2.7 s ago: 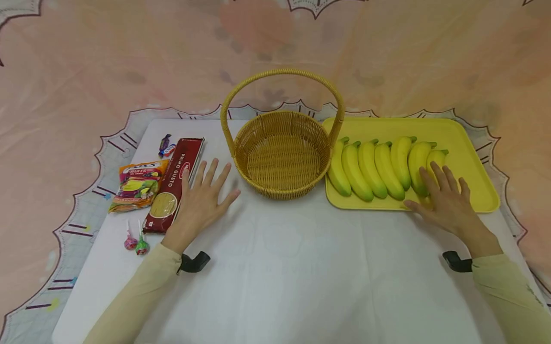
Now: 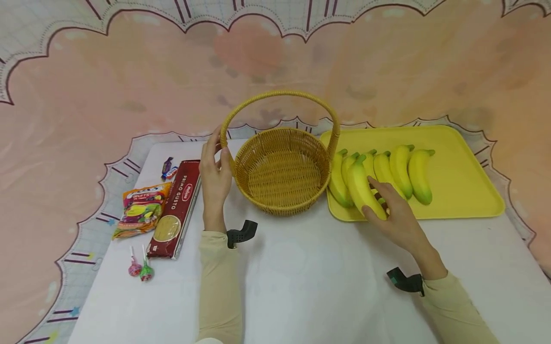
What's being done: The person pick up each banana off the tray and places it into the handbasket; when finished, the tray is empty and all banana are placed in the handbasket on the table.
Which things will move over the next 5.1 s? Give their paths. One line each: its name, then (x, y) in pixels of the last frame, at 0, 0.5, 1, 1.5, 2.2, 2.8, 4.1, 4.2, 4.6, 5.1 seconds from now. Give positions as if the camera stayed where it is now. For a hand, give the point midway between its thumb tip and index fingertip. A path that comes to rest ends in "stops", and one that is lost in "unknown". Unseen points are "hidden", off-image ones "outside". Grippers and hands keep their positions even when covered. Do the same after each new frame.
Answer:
yellow banana: (362, 190) (326, 187) (290, 174) (266, 172) (254, 182) (259, 189) stops
yellow banana: (418, 175) (418, 175) (418, 175) (418, 175) (418, 175) (418, 175) (418, 173) (416, 172) (396, 181) (366, 189)
right hand: (359, 193) (325, 190) (289, 177) (263, 172) (252, 178) (313, 167) (418, 170) (417, 169) (397, 174) (365, 184)

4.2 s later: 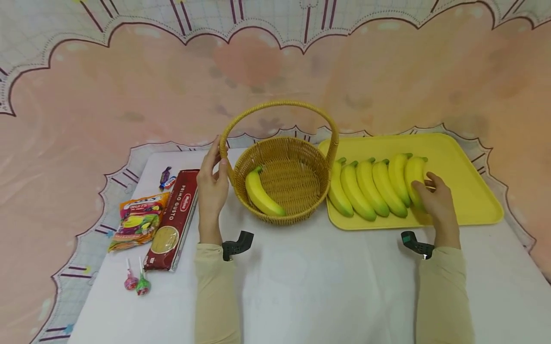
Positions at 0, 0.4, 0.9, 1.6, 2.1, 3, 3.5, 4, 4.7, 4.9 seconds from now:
yellow banana: (415, 179) (395, 188) (366, 196) (325, 197) (297, 184) (271, 188) stops
right hand: (415, 175) (397, 180) (365, 190) (322, 193) (290, 174) (263, 178) (275, 174) (317, 173) (392, 165) (398, 169)

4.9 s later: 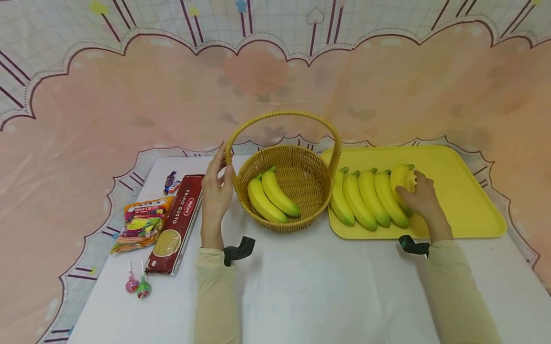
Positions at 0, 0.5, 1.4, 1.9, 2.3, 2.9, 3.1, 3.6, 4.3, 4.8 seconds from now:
yellow banana: (401, 186) (402, 189) (401, 198) (380, 204) (357, 208) (318, 189) (307, 179) (295, 177) (288, 190) (289, 192)
right hand: (400, 178) (400, 183) (399, 192) (377, 201) (357, 211) (317, 187) (303, 176) (288, 172) (283, 181) (281, 176)

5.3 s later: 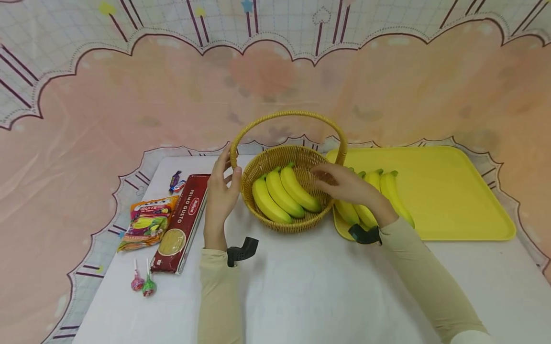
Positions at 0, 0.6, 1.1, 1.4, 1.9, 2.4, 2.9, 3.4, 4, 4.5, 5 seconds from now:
yellow banana: (393, 195) (393, 195) (390, 197) (394, 203) (381, 210) (351, 217) (326, 213) (299, 193) (274, 194) (256, 196) (258, 199)
right hand: (307, 178) (363, 189) (387, 199) (391, 202) (378, 211) (350, 218) (323, 209) (294, 186) (268, 193) (253, 197) (261, 193)

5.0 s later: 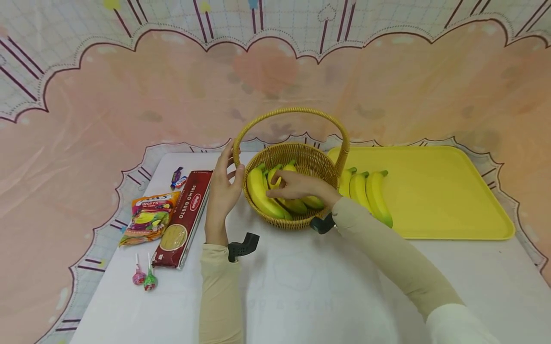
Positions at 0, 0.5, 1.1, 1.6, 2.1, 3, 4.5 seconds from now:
yellow banana: (376, 198) (376, 198) (376, 198) (378, 199) (379, 204) (371, 213) (300, 184)
right hand: (264, 190) (301, 186) (352, 182) (371, 189) (372, 193) (365, 206) (294, 178)

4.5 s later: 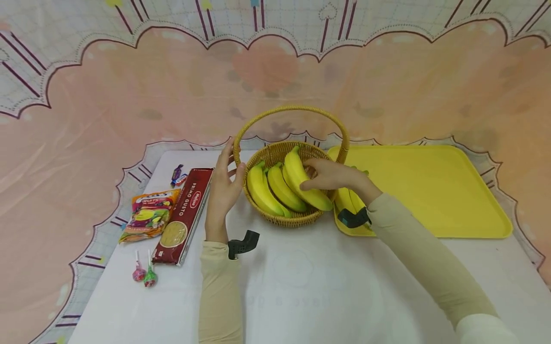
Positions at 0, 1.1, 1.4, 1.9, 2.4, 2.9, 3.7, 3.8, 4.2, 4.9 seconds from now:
yellow banana: (300, 181) (278, 189) stops
yellow banana: (357, 202) (357, 202) (357, 202) (357, 202) (362, 203) (364, 207) (364, 217) (361, 218) (344, 212) (310, 176)
right hand: (294, 175) (273, 178) (286, 172) (332, 175) (355, 187) (357, 193) (356, 208) (354, 210) (336, 202) (298, 163)

